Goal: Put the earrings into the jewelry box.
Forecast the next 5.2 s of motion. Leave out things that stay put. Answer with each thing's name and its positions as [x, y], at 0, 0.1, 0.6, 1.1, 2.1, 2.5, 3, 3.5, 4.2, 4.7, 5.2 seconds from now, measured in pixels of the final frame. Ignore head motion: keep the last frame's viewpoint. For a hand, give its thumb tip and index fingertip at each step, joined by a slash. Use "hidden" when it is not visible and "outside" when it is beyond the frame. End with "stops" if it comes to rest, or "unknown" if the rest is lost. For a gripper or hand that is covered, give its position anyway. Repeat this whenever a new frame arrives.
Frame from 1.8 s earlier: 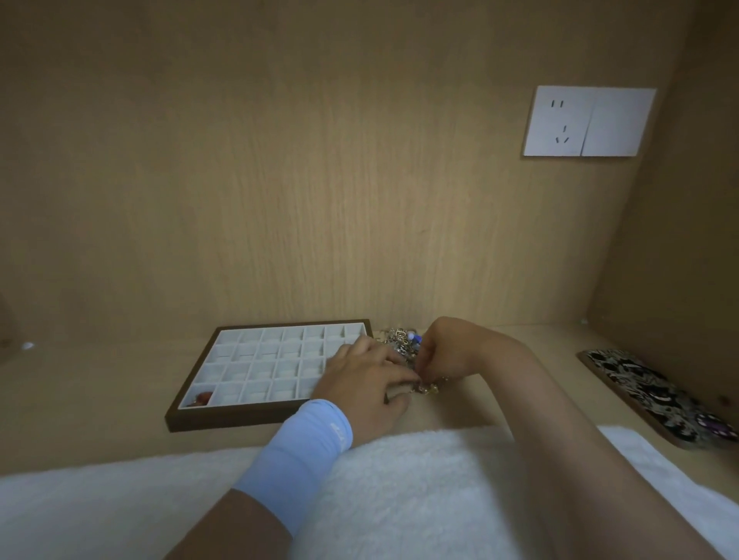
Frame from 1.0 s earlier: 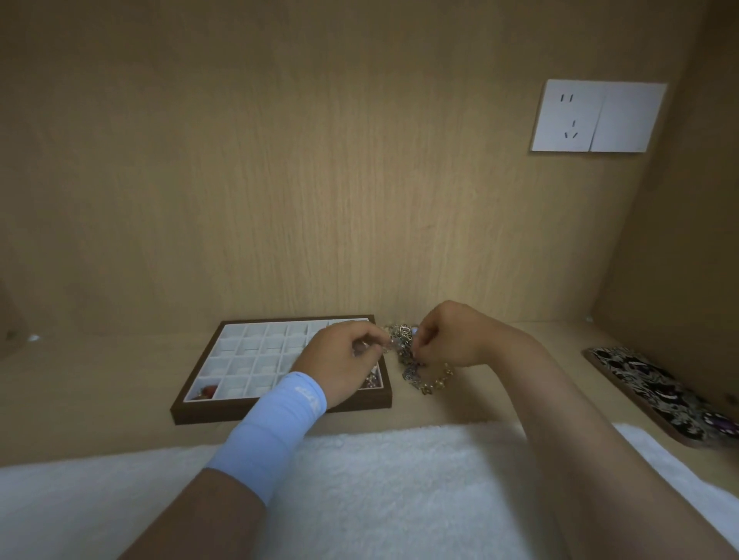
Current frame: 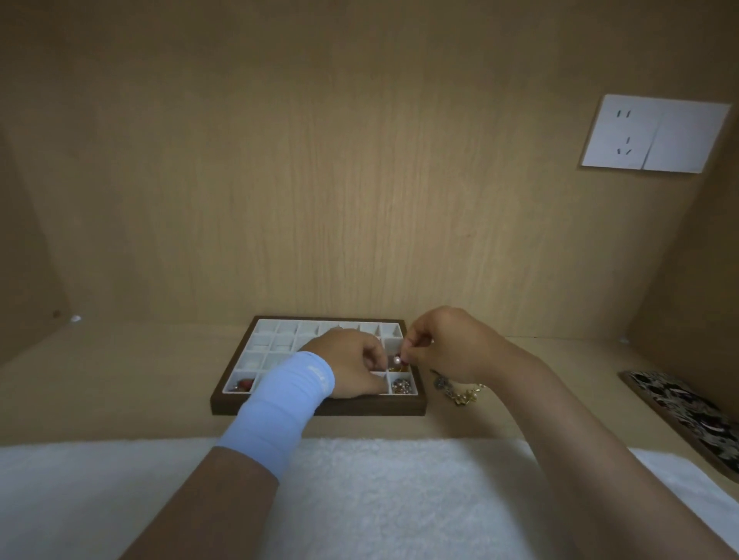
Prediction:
pearl earring with red bow: [397, 361] [398, 368] [375, 386] hidden hidden hidden hidden [374, 388] stops
blue flower earring: [471, 342] [471, 342] [471, 342] [471, 342] [475, 341] [480, 352] [461, 326] [442, 319] [338, 362] [335, 375] [336, 348]
left hand: [387, 383]/[386, 371] [380, 383]/[386, 372] [367, 353]/[378, 357] [368, 364]/[378, 372] [457, 362]/[465, 346] [453, 359]/[464, 345] [442, 323]/[452, 311] [414, 299]/[422, 308] [339, 345]/[343, 343] [346, 353]/[346, 339] [342, 338]/[338, 326]
right hand: [401, 354]/[406, 362] [399, 361]/[407, 367] [380, 374]/[380, 383] [375, 378]/[370, 389] [467, 347]/[467, 347] [473, 360]/[467, 352] [467, 309]/[452, 295] [427, 310]/[418, 304] [352, 346]/[349, 353] [355, 355]/[350, 355] [343, 344]/[347, 342]

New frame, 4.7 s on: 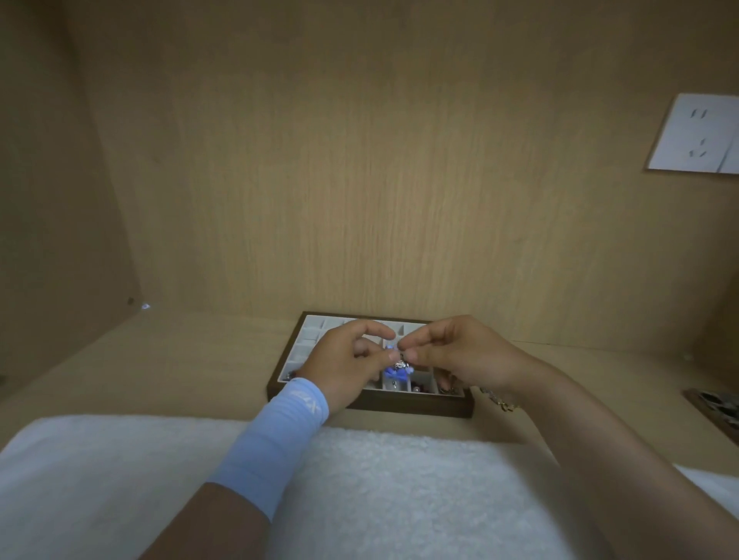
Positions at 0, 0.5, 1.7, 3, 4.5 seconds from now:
blue flower earring: [397, 368] [396, 342] [397, 368] [404, 385] [396, 379]
left hand: [395, 350]/[396, 337] [392, 336]/[389, 324] [397, 365]/[393, 368] [393, 374]/[403, 370] [487, 344]/[486, 330]
right hand: [405, 353]/[399, 353] [394, 342]/[397, 340] [401, 365]/[405, 358] [419, 372]/[397, 382] [498, 333]/[484, 320]

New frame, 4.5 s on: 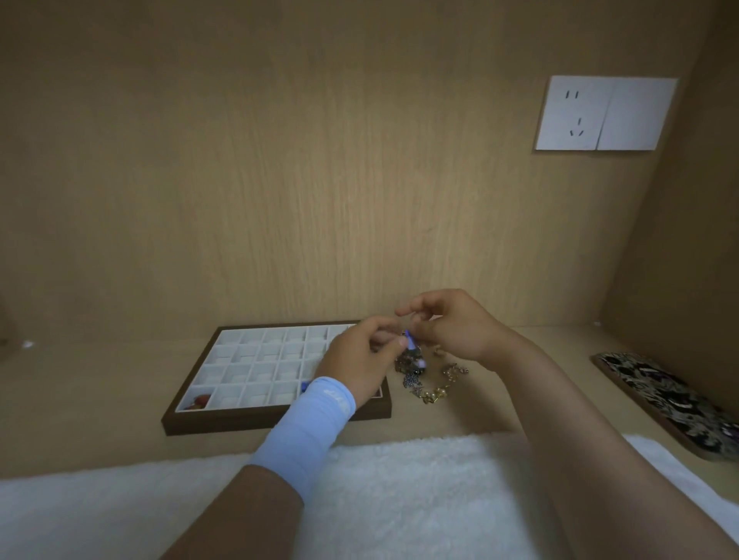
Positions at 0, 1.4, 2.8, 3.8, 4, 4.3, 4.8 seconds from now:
blue flower earring: [410, 341] [300, 337] [283, 385] [286, 394] [291, 395] [289, 395] hidden
left hand: [403, 339]/[403, 325] [290, 336]/[291, 340] [281, 382]/[275, 374] [263, 383]/[282, 375] [278, 391]/[289, 392] [272, 388]/[282, 387] [317, 366]/[323, 358]
right hand: [415, 326]/[401, 315] [311, 341]/[295, 339] [283, 377]/[289, 381] [283, 390]/[289, 398] [296, 375]/[292, 385] [304, 385]/[279, 399] [440, 331]/[423, 330]

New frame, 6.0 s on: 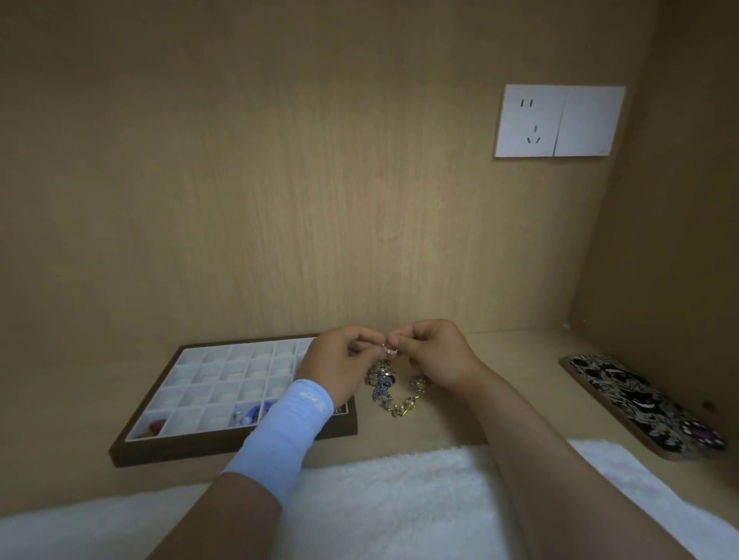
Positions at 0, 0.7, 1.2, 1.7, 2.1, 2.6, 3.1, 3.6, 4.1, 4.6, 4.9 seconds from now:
thin hoop earring: [389, 350] [309, 362] [326, 361] [327, 363] stops
thin silvery hoop earring: hidden hidden hidden hidden hidden [343, 327] [299, 344] [309, 352] hidden hidden hidden
small gold earring: hidden hidden hidden hidden hidden hidden hidden hidden hidden [381, 342] [346, 316]
left hand: [381, 349]/[388, 342] [309, 367]/[307, 362] [306, 350]/[323, 346] [316, 363]/[336, 364] [317, 356]/[331, 343] [315, 323]/[326, 314] [307, 344]/[302, 343] [299, 354]/[307, 357] [327, 349]/[340, 341] [338, 352]/[350, 330] [338, 322]/[344, 306]
right hand: [391, 339]/[387, 344] [305, 362]/[309, 363] [329, 349]/[331, 359] [384, 330]/[377, 326] [390, 345]/[379, 342] [351, 312]/[352, 331] [307, 339]/[308, 346] [322, 336]/[316, 342] [390, 351]/[386, 354] [385, 345]/[390, 354] [352, 311]/[349, 318]

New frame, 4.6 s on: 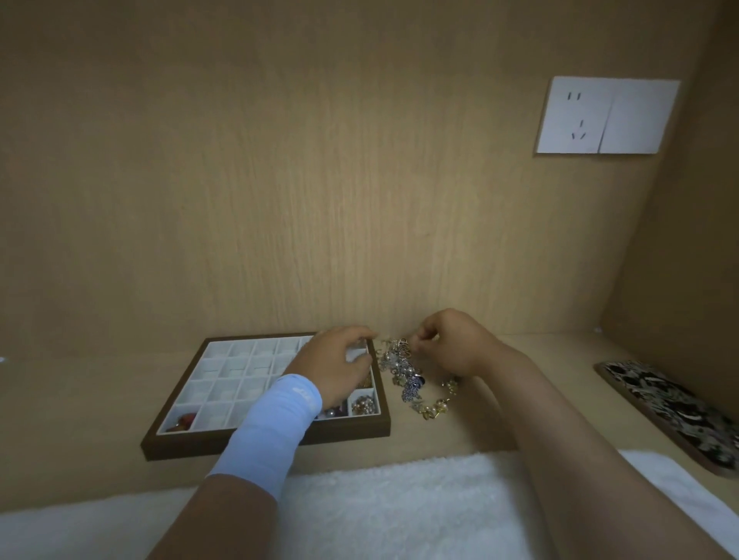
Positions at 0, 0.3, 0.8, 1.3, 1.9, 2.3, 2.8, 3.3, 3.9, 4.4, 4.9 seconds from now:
small gold earring: [410, 342] [378, 314] [359, 320] [342, 334] hidden hidden hidden hidden [352, 343] stops
gold heart earring: hidden hidden hidden hidden [400, 345] [406, 346] [390, 314] [380, 302] [347, 311] [332, 341] [329, 343]
left hand: [368, 351]/[380, 329] [370, 320]/[377, 303] [348, 320]/[354, 316] [340, 348]/[341, 326] [384, 351]/[392, 336] [396, 367]/[398, 360] [370, 314]/[373, 303] [379, 312]/[387, 320] [336, 310]/[342, 309] [314, 334]/[326, 332] [313, 336]/[333, 339]
right hand: [414, 345]/[419, 354] [384, 309]/[380, 316] [369, 319]/[366, 321] [350, 335]/[347, 341] [410, 343]/[393, 338] [411, 347]/[398, 341] [392, 300]/[389, 301] [381, 293]/[375, 280] [355, 307]/[353, 308] [335, 333]/[333, 331] [347, 340]/[330, 344]

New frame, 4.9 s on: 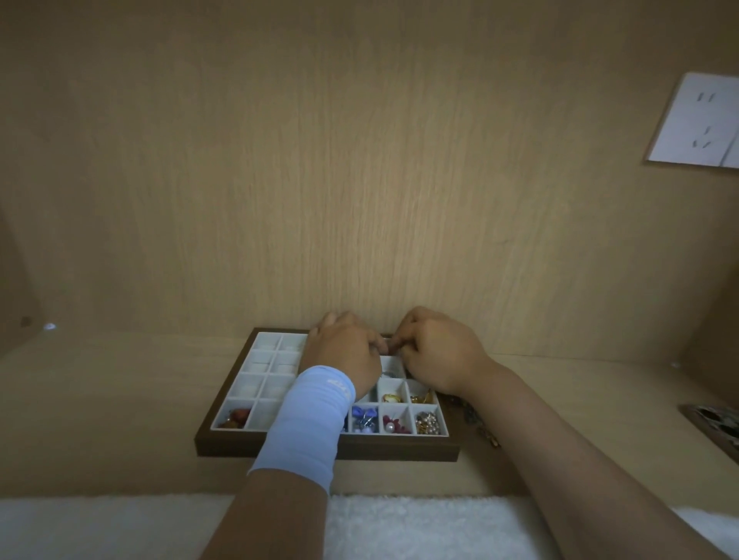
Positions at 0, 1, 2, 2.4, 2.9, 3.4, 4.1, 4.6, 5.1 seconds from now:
small gold hoop earring: hidden hidden [432, 321] [423, 321] [420, 310] [416, 321] [408, 327] [401, 343] hidden
left hand: [370, 338]/[389, 344] [417, 355]/[421, 336] [433, 327]/[433, 316] [415, 321]/[424, 322] [417, 317]/[418, 314] [419, 330]/[417, 326] [410, 329]/[409, 328] [391, 341]/[405, 339] [406, 349]/[413, 344]
right hand: [404, 346]/[384, 348] [477, 354]/[470, 346] [437, 320]/[425, 319] [428, 317]/[421, 317] [424, 315]/[421, 313] [418, 325]/[417, 321] [412, 327]/[410, 329] [409, 341]/[412, 350] [432, 344]/[406, 345]

